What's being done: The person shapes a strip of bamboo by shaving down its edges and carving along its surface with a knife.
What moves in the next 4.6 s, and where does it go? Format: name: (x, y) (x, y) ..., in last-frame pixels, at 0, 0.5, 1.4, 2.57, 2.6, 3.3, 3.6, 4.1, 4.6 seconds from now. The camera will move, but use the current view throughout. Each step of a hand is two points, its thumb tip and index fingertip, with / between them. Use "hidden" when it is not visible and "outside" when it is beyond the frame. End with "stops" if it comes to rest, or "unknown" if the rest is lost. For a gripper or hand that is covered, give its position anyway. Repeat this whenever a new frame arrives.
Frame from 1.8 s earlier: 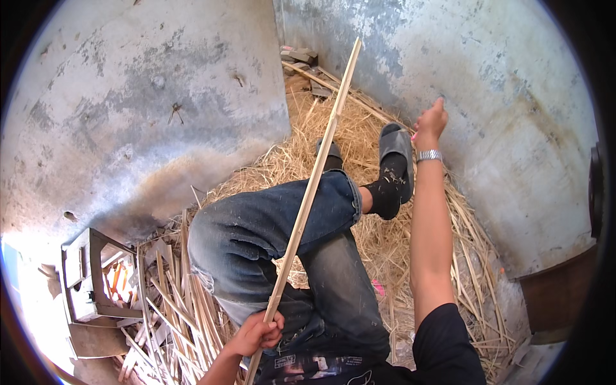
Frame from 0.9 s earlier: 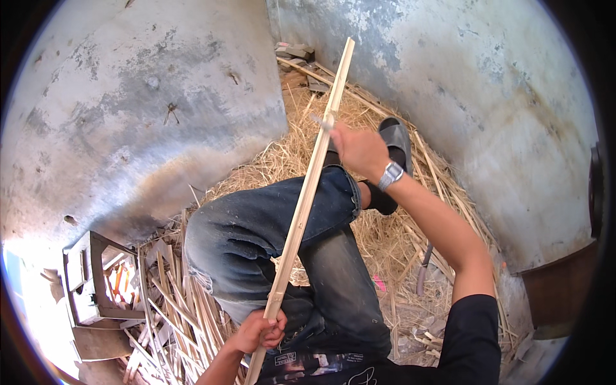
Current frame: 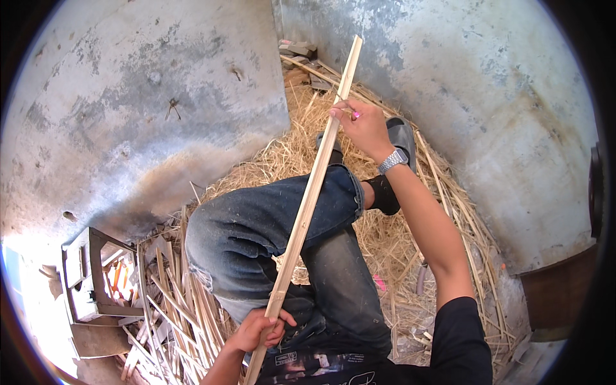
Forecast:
long bamboo strip: (307, 207) (308, 206) (308, 205) (312, 208) (311, 207) (308, 209) (286, 186) (282, 201) (283, 218)
small knife with pink handle: (354, 113) (358, 87) (347, 118) (315, 240) (312, 244) (328, 243) (321, 218) (308, 212) (319, 179)
left hand: (276, 317)/(293, 324) (277, 317)/(295, 320) (280, 311)/(299, 317) (291, 275)/(318, 271) (290, 274)/(318, 270) (289, 287)/(304, 286) (284, 249)/(302, 247) (279, 261)/(295, 265) (263, 312)/(277, 317)
right hand: (335, 112)/(339, 108) (361, 87)/(358, 97) (346, 117)/(353, 134) (320, 246)/(309, 222) (320, 250)/(309, 226) (335, 233)/(340, 246) (327, 221)/(342, 233) (307, 219)/(325, 216) (317, 186)/(336, 187)

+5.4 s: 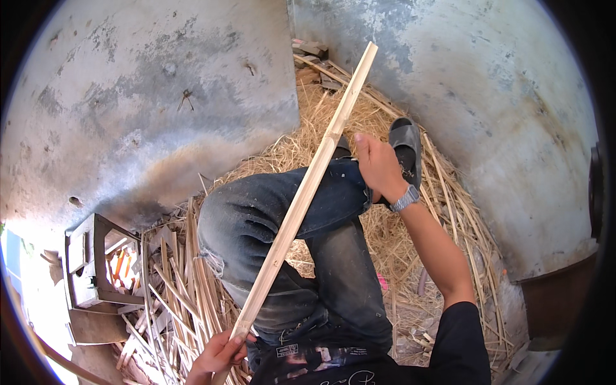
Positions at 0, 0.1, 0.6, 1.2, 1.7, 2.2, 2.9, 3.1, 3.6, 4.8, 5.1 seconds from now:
long bamboo strip: (298, 210) (297, 208) (293, 198) (288, 193) (292, 190) (299, 184) (298, 185) (298, 185) (306, 194) (317, 188) (318, 183)
small knife with pink handle: (358, 141) (342, 158) (319, 193) (317, 183) (316, 171) (320, 157) (310, 162) (319, 140) (381, 84) (350, 107) (346, 96)
left hand: (238, 337)/(253, 339) (241, 334)/(256, 336) (255, 322)/(267, 326) (260, 325)/(272, 330) (270, 314)/(282, 320) (278, 312)/(289, 320) (277, 315)/(286, 323) (276, 317)/(286, 326) (277, 330)/(287, 338) (290, 311)/(284, 293) (291, 310)/(283, 292)
right hand: (360, 134)/(362, 145) (342, 160)/(351, 175) (314, 198)/(336, 198) (312, 189)/(333, 183) (311, 177)/(330, 175) (317, 162)/(338, 163) (310, 161)/(329, 161) (317, 143)/(332, 147) (381, 83)/(380, 107) (352, 108)/(355, 123) (349, 97)/(350, 107)

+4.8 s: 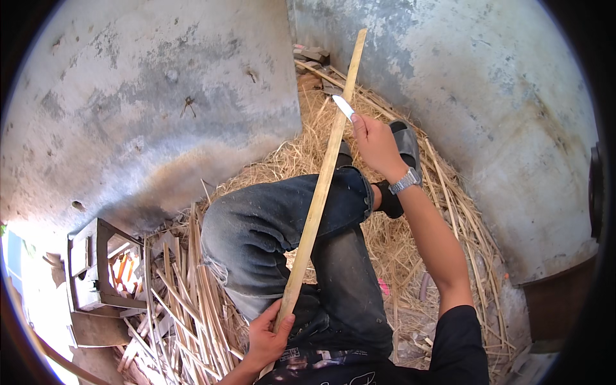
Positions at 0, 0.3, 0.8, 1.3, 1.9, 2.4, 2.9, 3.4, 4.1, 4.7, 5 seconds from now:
long bamboo strip: (320, 196) (321, 191) (322, 190) (323, 190) (327, 190) (329, 187) (321, 187) (315, 183) (330, 191) (337, 188) (319, 185)
small knife with pink handle: (352, 116) (348, 105) (351, 116) (355, 118) (358, 107) (356, 111) (334, 151) (336, 169) (328, 189) (351, 159) (309, 241)
left hand: (292, 317)/(286, 300) (293, 317)/(285, 298) (291, 313)/(285, 294) (291, 317)/(287, 298) (291, 317)/(289, 299) (292, 316)/(292, 299) (290, 312)/(290, 294) (289, 305)/(291, 287) (297, 308)/(296, 291) (300, 307)/(301, 290) (294, 296)/(297, 281)
right hand: (354, 117)/(357, 132) (351, 105)/(352, 115) (356, 115)/(356, 129) (360, 118)/(365, 137) (361, 111)/(366, 131) (356, 112)/(365, 136) (337, 151)/(340, 166) (338, 170)/(342, 183) (334, 189)/(335, 201) (356, 161)/(351, 173) (313, 239)/(315, 246)

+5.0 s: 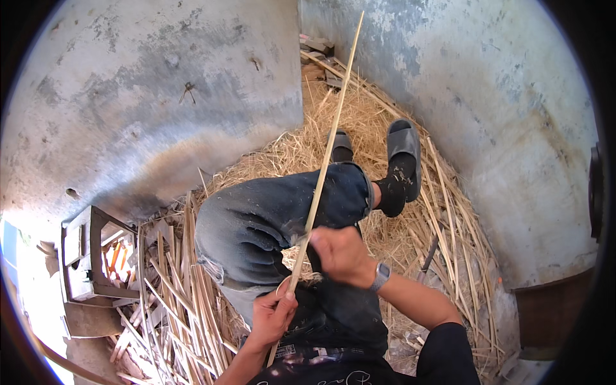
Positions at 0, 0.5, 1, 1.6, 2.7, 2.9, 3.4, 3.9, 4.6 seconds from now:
long bamboo strip: (321, 179) (330, 183) (331, 180) (318, 179) (330, 184) (329, 178) (333, 179) (295, 169) (320, 169)
small knife with pink handle: (310, 238) (330, 179) (342, 165) (331, 200) (314, 253) (307, 258) (335, 245) (331, 280) (377, 262)
left hand: (291, 294)/(295, 278) (299, 300)/(299, 282) (293, 303)/(297, 283) (283, 301)/(293, 290) (291, 297)/(295, 278) (295, 293)/(299, 275) (309, 287)/(297, 259) (297, 272)/(283, 246) (298, 275)/(298, 243)
right hand: (314, 236)/(315, 243) (336, 176)/(339, 186) (346, 168)/(344, 180) (337, 203)/(337, 215) (317, 250)/(319, 255) (311, 262)/(313, 273) (319, 263)/(333, 259) (338, 292)/(341, 289) (341, 289)/(352, 257)

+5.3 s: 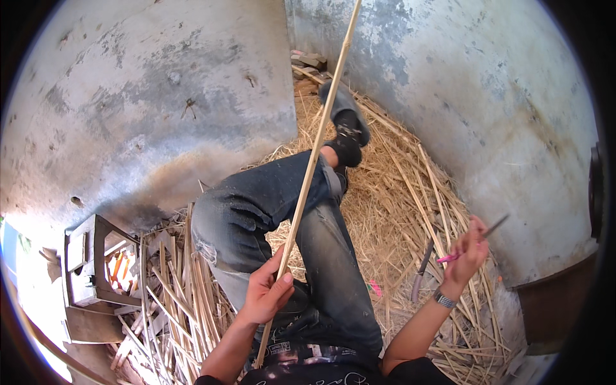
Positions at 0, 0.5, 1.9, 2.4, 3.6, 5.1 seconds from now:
long bamboo strip: (311, 168) (352, 137) (315, 121) (321, 123) (329, 134) (324, 135)
small knife with pink handle: (476, 240) (363, 175) (401, 104) (331, 150) (374, 103) (334, 141)
left hand: (290, 276)/(289, 243) (324, 253)/(314, 213) (310, 167)/(307, 159) (322, 167)/(313, 151) (319, 184)/(312, 160) (313, 175)/(311, 160)
right hand: (473, 224)/(472, 214) (333, 190)/(335, 161) (389, 95)/(394, 94) (330, 152)/(341, 160) (373, 102)/(376, 120) (331, 146)/(340, 150)

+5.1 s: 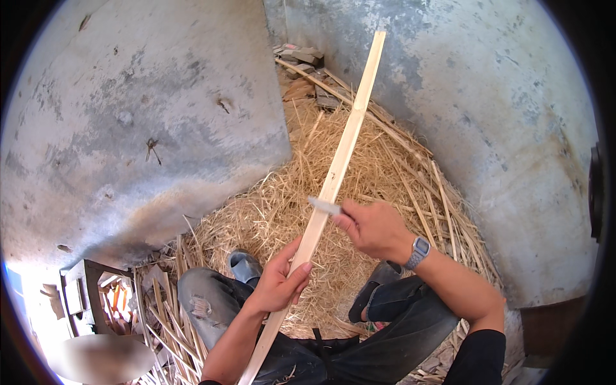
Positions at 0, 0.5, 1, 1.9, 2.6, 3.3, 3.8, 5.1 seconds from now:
long bamboo strip: (325, 200) (329, 199) (340, 204) (355, 199) (358, 227) (367, 226) (357, 201) (336, 195)
small knife with pink handle: (339, 211) (359, 179) (349, 208) (404, 150) (419, 176) (429, 163) (458, 157) (352, 199)
left hand: (310, 264)/(309, 234) (304, 278)/(301, 246) (311, 286)/(309, 253) (321, 291)/(319, 254) (318, 304)/(315, 271) (317, 313)/(321, 281) (305, 306)/(306, 272) (314, 278)/(313, 250)
right hand: (335, 222)/(348, 221) (352, 199)/(364, 199) (357, 206)/(369, 209) (402, 151)/(403, 175) (399, 168)/(405, 170) (410, 169)/(420, 180) (459, 141)/(461, 158) (358, 198)/(370, 208)

